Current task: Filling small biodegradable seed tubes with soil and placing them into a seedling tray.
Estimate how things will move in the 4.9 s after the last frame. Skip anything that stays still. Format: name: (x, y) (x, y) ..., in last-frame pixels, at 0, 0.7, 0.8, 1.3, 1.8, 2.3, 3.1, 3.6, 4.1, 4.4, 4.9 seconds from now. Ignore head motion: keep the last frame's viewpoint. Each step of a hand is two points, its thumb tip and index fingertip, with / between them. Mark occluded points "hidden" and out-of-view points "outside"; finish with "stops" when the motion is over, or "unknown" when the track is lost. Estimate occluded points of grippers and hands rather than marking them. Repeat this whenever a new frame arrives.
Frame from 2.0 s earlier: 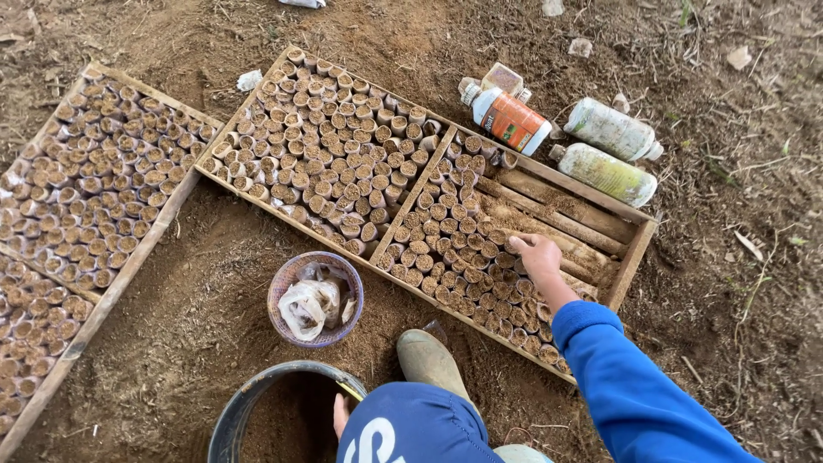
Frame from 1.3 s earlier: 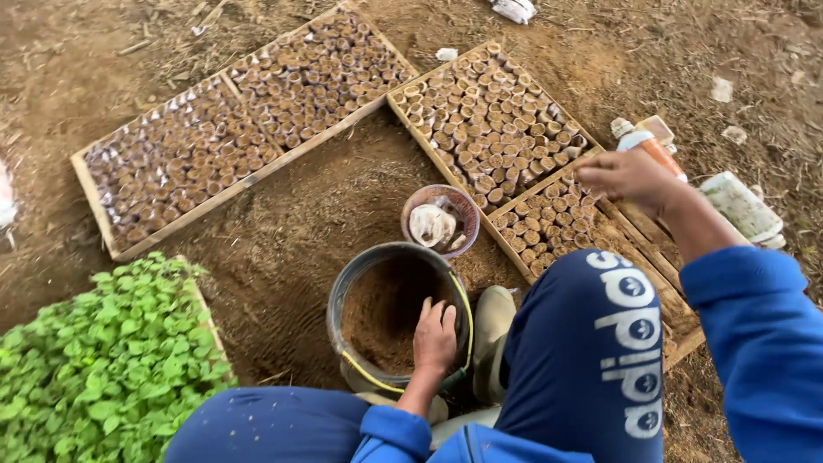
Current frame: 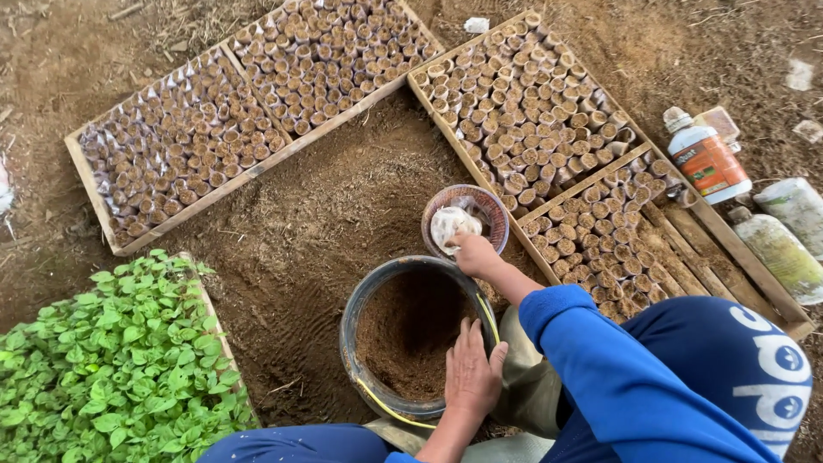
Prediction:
small translucent seed tube: hidden hidden hidden (452, 291) (452, 315) (439, 310) (436, 310) (445, 307) (455, 333) (456, 338) (450, 334)
small translucent seed tube: hidden hidden hidden (460, 288) (458, 311) (469, 268) (463, 243) hidden hidden hidden hidden
left hand: (502, 345)/(473, 322) (502, 339)/(473, 318) (502, 340)/(473, 318) (440, 305)/(454, 301) (446, 314)/(451, 316) (434, 311)/(439, 313) (434, 309)/(435, 310) (445, 306)/(443, 307) (455, 326)/(451, 325) (444, 328)/(449, 329) (443, 329)/(446, 328)
right hand: (466, 254)/(449, 243) (467, 240)/(458, 233) (470, 237)/(467, 234) (464, 295)/(463, 285) (464, 323)/(460, 314) (481, 268)/(481, 259) (465, 240)/(466, 237) (463, 281)/(463, 273) (458, 319)/(456, 313) (457, 322)/(456, 315) (453, 341)/(446, 310)

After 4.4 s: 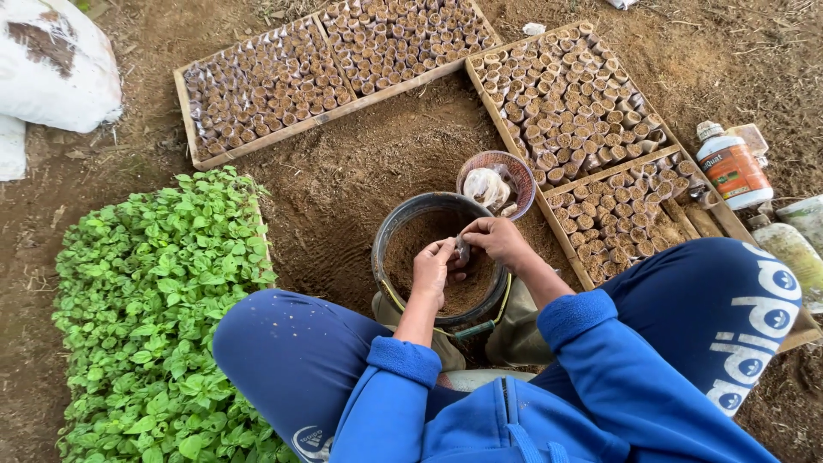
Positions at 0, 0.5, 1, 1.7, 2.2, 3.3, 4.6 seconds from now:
left hand: (451, 238)/(455, 242) (450, 242)/(453, 244) (445, 241)/(447, 242) (443, 234)/(445, 235) (455, 243)/(454, 241) (445, 238)/(449, 244) (433, 237)/(442, 240)
right hand: (463, 237)/(463, 233) (458, 248)/(455, 225) (473, 239)/(467, 221) (461, 250)/(458, 246) (462, 237)/(460, 234) (454, 254)/(457, 249) (460, 293)/(462, 276)

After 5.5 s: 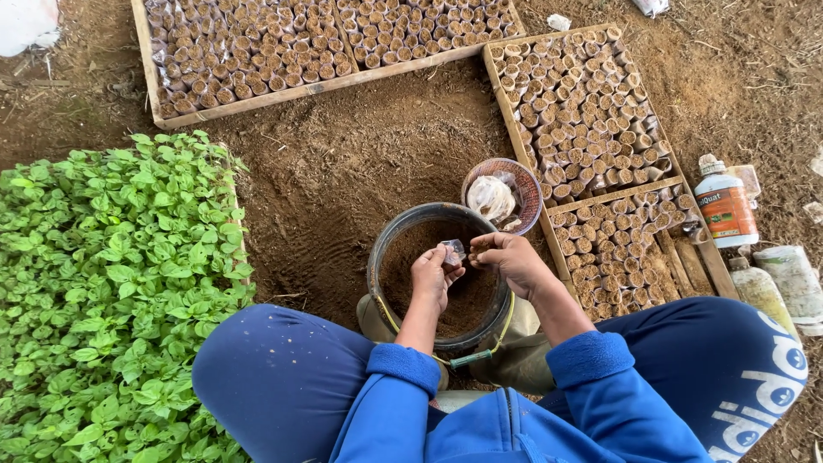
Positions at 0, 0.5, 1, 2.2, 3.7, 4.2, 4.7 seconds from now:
right hand: (479, 257)/(474, 242) (473, 261)/(462, 245) (473, 260)/(460, 241) (463, 274)/(459, 269) (464, 308)/(462, 296) (457, 306)/(458, 299) (474, 256)/(478, 260)

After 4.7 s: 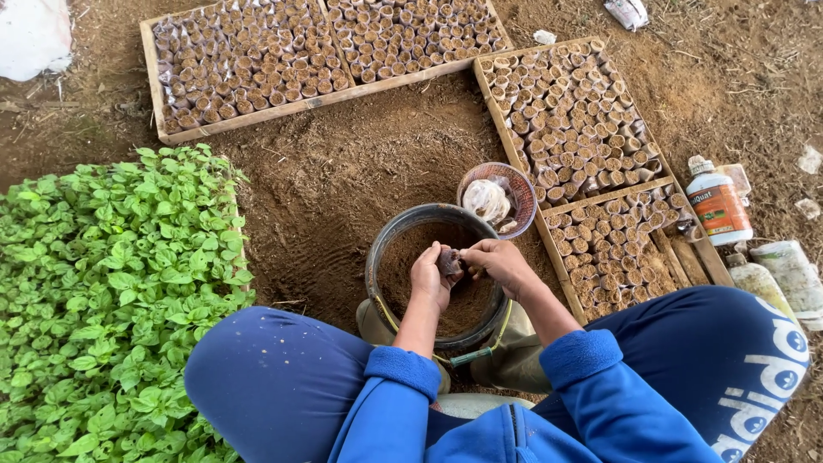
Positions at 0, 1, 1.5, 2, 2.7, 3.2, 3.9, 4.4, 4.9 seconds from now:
right hand: (464, 254)/(468, 259) (473, 263)/(474, 255) (484, 255)/(476, 240) (475, 262)/(463, 251) (479, 260)/(460, 249) (471, 274)/(454, 257) (459, 260)/(456, 258) (482, 262)/(468, 254) (451, 320)/(453, 317)

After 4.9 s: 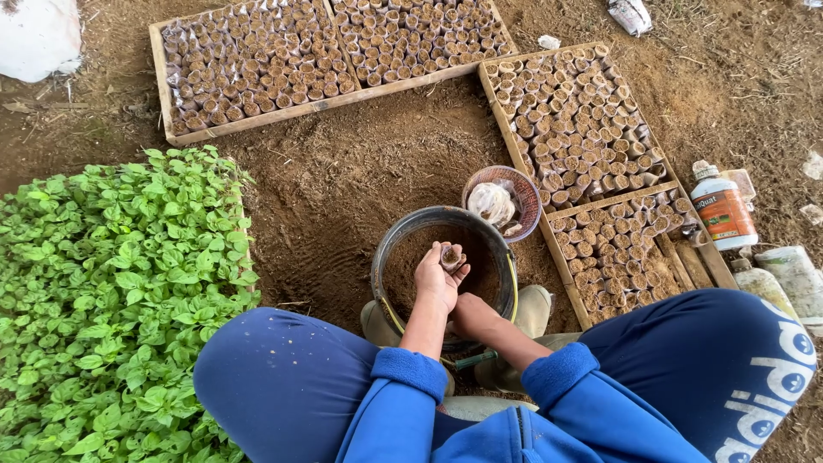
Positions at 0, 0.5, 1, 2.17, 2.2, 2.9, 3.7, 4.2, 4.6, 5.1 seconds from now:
small translucent seed tube: (451, 258) (451, 257) (459, 259) (465, 260) (465, 260) (463, 258) (482, 257) (455, 246) (440, 257) (444, 260)
left hand: (432, 243)/(445, 245) (431, 242)/(443, 245) (437, 243)/(450, 247) (447, 242)/(458, 245) (447, 242)/(459, 245) (444, 241)/(458, 243) (463, 243)/(474, 244) (437, 230)/(450, 231) (423, 237)/(437, 240) (431, 240)/(446, 248)
right hand: (454, 323)/(456, 320) (480, 264)/(475, 258) (481, 262)/(463, 248) (462, 266)/(464, 245) (462, 266)/(464, 245) (481, 243)/(480, 234) (459, 281)/(460, 269) (445, 304)/(446, 293) (470, 280)/(466, 261) (451, 271)/(444, 253)

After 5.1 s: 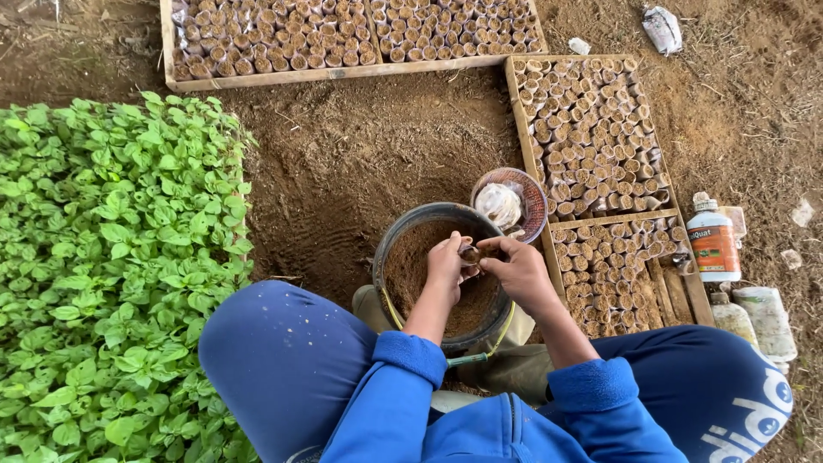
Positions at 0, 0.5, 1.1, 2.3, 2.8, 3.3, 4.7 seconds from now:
right hand: (480, 267)/(475, 247) (475, 268)/(465, 250) (469, 261)/(471, 245) (471, 257)/(473, 245) (483, 246)/(480, 235) (443, 314)/(446, 307) (489, 266)/(479, 246)

